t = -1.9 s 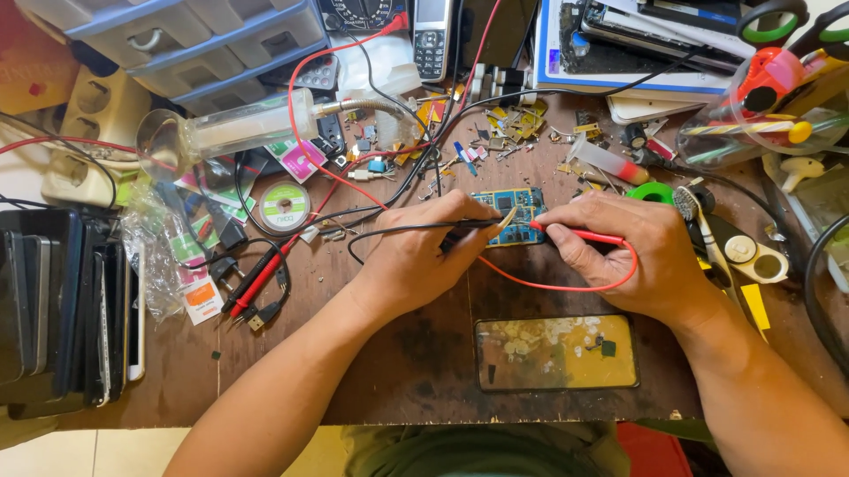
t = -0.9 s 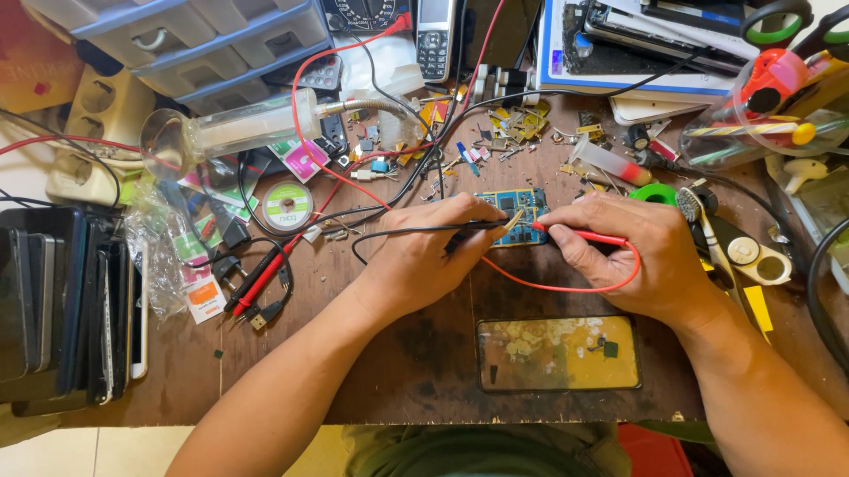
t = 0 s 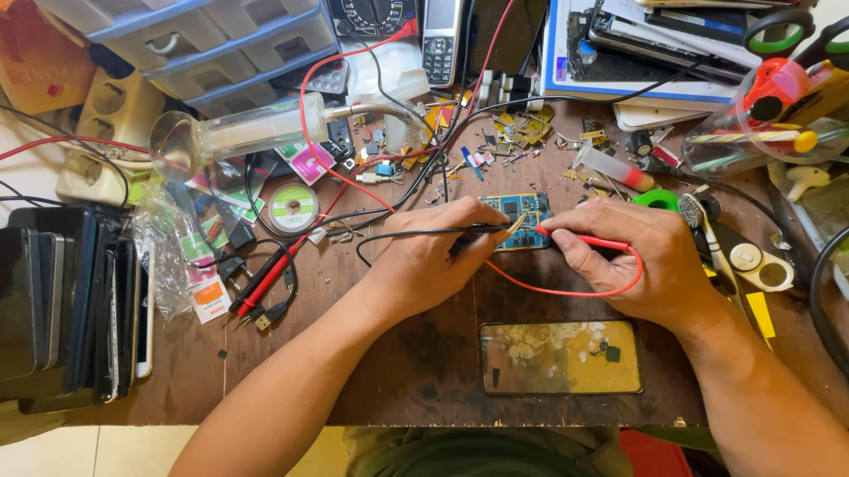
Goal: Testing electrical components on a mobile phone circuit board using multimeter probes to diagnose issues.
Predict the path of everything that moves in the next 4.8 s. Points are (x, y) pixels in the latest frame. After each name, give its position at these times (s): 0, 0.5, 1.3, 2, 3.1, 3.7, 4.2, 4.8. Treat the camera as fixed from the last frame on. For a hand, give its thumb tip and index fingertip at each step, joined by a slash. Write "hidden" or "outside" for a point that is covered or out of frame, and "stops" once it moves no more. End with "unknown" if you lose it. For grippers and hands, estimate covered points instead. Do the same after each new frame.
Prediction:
right hand: (556, 235)/(545, 230) (558, 235)/(546, 230) (570, 230)/(556, 229) stops

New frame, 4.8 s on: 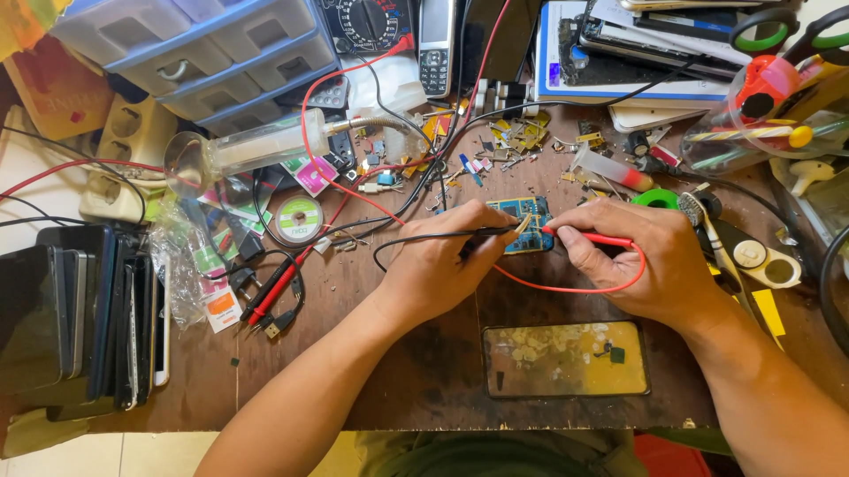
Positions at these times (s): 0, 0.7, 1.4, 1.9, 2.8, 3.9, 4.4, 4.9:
black multimeter probe with yellowish tip: (496, 235) (475, 222) (483, 223) stops
left hand: (510, 235)/(504, 224) (493, 221)/(490, 211) (500, 219)/(499, 210) (496, 221)/(493, 213) (499, 221)/(496, 214) stops
right hand: (564, 231)/(554, 228) (563, 222)/(549, 224) (560, 218)/(548, 217) (559, 222)/(546, 223) (554, 221)/(547, 222) stops

